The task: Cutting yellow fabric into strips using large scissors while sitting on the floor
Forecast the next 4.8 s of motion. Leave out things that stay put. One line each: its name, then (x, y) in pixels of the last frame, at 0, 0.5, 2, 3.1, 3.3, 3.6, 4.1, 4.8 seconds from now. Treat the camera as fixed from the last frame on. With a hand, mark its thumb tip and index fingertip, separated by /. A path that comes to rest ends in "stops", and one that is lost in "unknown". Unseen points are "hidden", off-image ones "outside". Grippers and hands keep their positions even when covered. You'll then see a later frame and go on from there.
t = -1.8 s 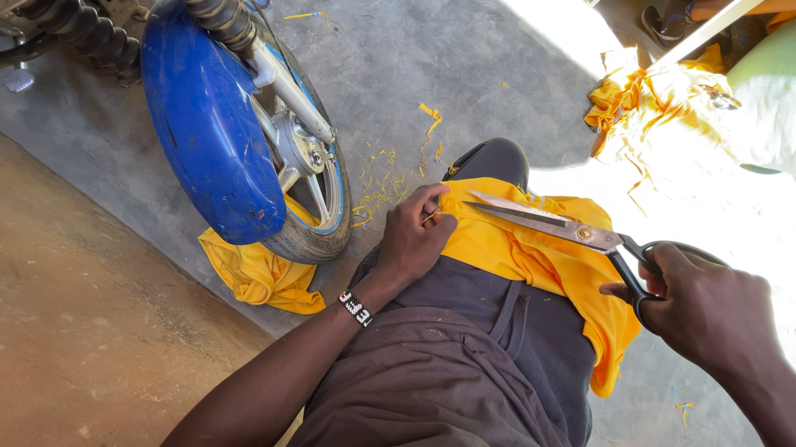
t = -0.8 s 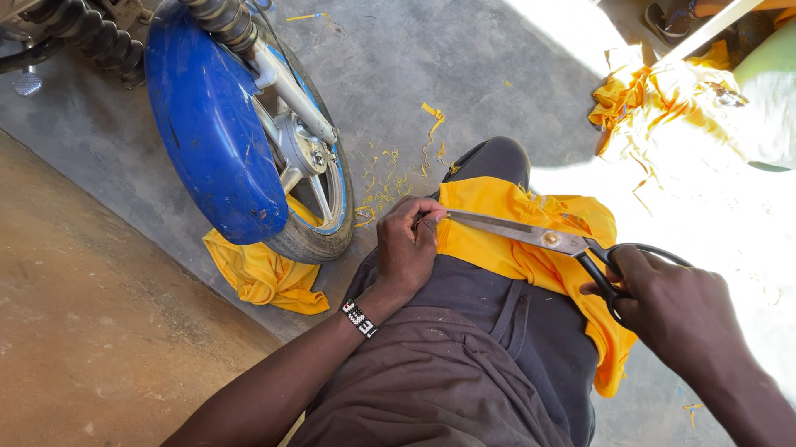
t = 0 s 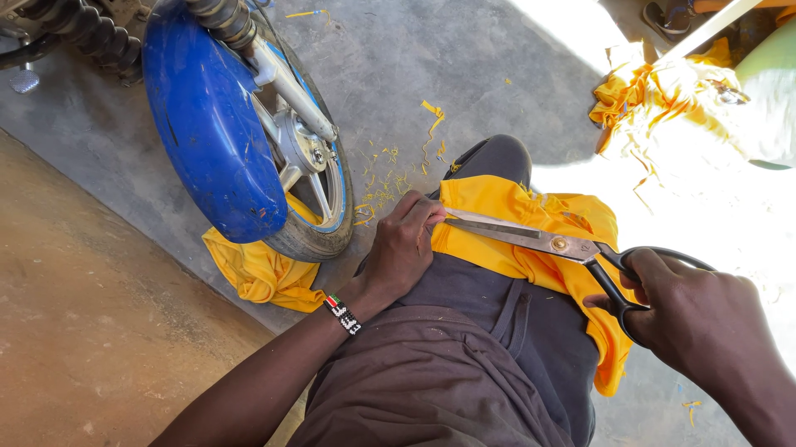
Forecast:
large black-handled scissors: (561, 245) (568, 233) (554, 220) stops
yellow garment with blue stripes: (541, 252) (538, 231) stops
left hand: (424, 218)/(443, 212) (381, 217)/(384, 174) (367, 288)/(380, 283) (337, 351)/(333, 332) (360, 318)/(348, 321) (358, 312)/(350, 320) (360, 290)/(364, 316) (365, 291)/(353, 317)
right hand: (621, 307)/(644, 289) (607, 292)/(639, 285) (548, 268)/(585, 280) (545, 264)/(588, 281) (546, 265)/(587, 281) stops

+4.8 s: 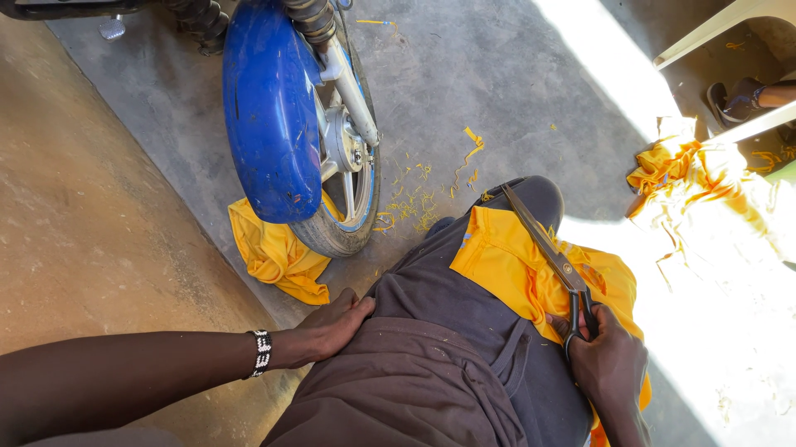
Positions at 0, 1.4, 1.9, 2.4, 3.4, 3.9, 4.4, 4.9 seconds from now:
large black-handled scissors: (566, 269) (572, 274) (595, 304) (579, 302) (575, 313) (602, 311) (578, 306) (576, 295)
yellow garment with blue stripes: (550, 273) (550, 273) (559, 290) (558, 287) (568, 290) (565, 297) (564, 293) (560, 293)
left hand: (372, 296)/(354, 318) (439, 234)/(446, 228) (487, 227)/(492, 227) (474, 225)/(478, 228) (470, 235)/(479, 240) (500, 234)/(497, 229) (484, 225)/(487, 228) (460, 208)/(469, 210)
right hand: (554, 314)/(586, 336) (560, 324)/(596, 340) (595, 360)/(648, 383) (615, 369)/(639, 375) (608, 385)/(634, 377) (597, 375)/(651, 398) (589, 369)/(636, 381) (603, 360)/(628, 362)

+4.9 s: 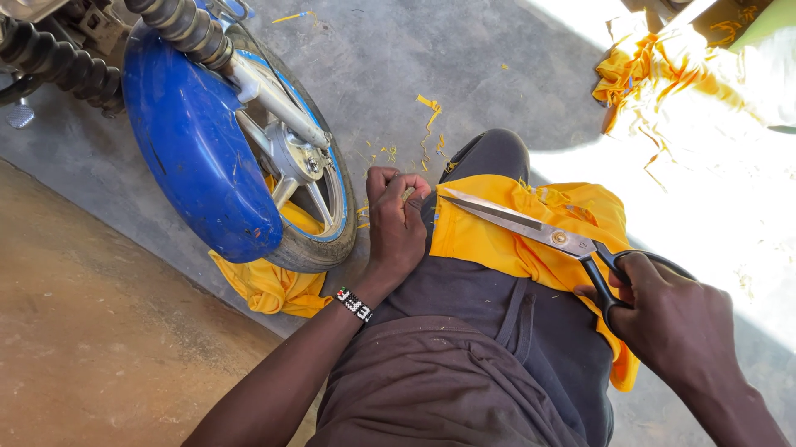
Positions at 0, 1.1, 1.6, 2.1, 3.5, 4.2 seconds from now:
large black-handled scissors: (560, 238) (559, 244) (505, 167) (548, 149) (515, 150) (512, 159)
yellow garment with blue stripes: (545, 243) (545, 243) (575, 246) (588, 238) (590, 246) (586, 246)
left hand: (414, 191)/(423, 191) (413, 198)/(398, 192) (469, 249)/(482, 235) (462, 201)/(495, 160) (401, 140)/(391, 178) (465, 212)/(460, 215)
right hand: (602, 296)/(628, 290) (577, 299)/(617, 301) (469, 240)/(498, 240) (502, 210)/(523, 215) (489, 202)/(502, 203) (485, 204)/(499, 206)

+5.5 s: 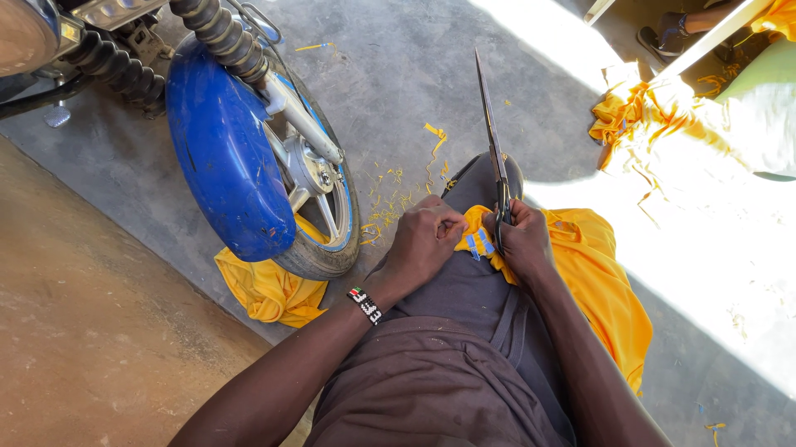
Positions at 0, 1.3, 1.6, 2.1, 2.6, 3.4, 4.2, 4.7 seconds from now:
large black-handled scissors: (500, 174) (578, 248) (584, 256) (582, 257) (578, 256) (567, 234) (564, 249) (565, 251)
yellow garment with blue stripes: (578, 264) (551, 270) (559, 275) (571, 276) (572, 277) (563, 265) (557, 269) (557, 270)
left hand: (461, 223)/(461, 221) (451, 216)/(455, 221) (455, 216)/(457, 220) (462, 215)/(463, 220) (464, 216)/(463, 221) (459, 214)/(459, 221) (449, 212)/(453, 213) (451, 210)/(457, 217)
right hand: (482, 214)/(492, 220) (618, 313)/(664, 304) (629, 324)/(672, 313) (654, 329)/(667, 305) (663, 319)/(663, 307) (598, 302)/(624, 293) (585, 311)/(642, 312) (609, 309)/(646, 308)

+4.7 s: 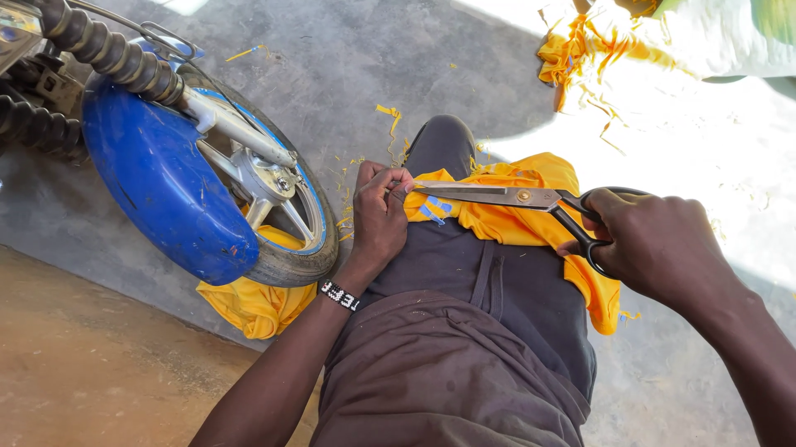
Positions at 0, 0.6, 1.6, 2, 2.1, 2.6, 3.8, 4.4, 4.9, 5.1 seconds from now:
large black-handled scissors: (524, 196) (517, 152) (641, 195) (668, 214) (655, 220) (632, 284) (627, 304) (618, 292) stops
yellow garment with blue stripes: (520, 217) (517, 208) (571, 184) (592, 199) (602, 197) (604, 194) (603, 208) (602, 200) stops
left hand: (403, 183)/(411, 188) (352, 165)/(339, 151) (615, 215)/(615, 200) (634, 200)/(623, 199) (638, 191)/(629, 176) (648, 217)/(648, 177) (637, 235)/(629, 191) (639, 239)/(635, 201) (623, 224)/(618, 188) (616, 236)/(603, 186)
right hand: (576, 242)/(610, 233) (529, 217)/(570, 206) (596, 248)/(616, 240) (618, 258)/(636, 259) (617, 264)/(633, 268) (604, 325)/(626, 337) (601, 352)/(651, 371) (584, 342)/(637, 354) stops

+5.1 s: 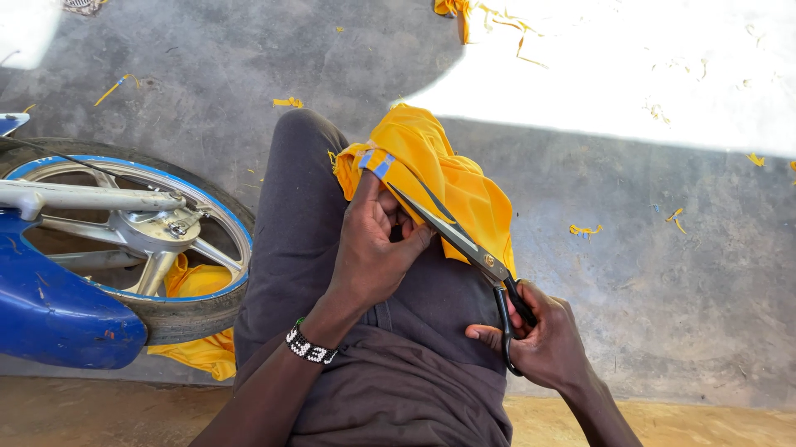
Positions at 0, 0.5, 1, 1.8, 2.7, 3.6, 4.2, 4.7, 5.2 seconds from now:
large black-handled scissors: (489, 263) (479, 258) (476, 262) (476, 260) (481, 260) (480, 257) (476, 255) (467, 251) (506, 229)
yellow garment with blue stripes: (429, 178) (421, 179) (420, 178) (416, 179) (415, 178) (411, 175) (410, 170) (410, 173) (380, 176)
left hand: (440, 224)/(412, 172) (434, 231)/(404, 172) (411, 222)/(388, 174) (419, 240)/(394, 182) (428, 237)/(414, 186) (421, 225)/(410, 200) (419, 232)/(400, 188) (422, 242)/(395, 212) (178, 207)/(184, 197)
right hand: (468, 332)/(527, 324) (456, 330)/(518, 317) (460, 329)/(518, 323) (459, 335)/(521, 315) (466, 327)/(524, 323) (458, 323)/(516, 322) (459, 319)/(517, 316) (449, 321)/(509, 310) (479, 289)/(507, 287)

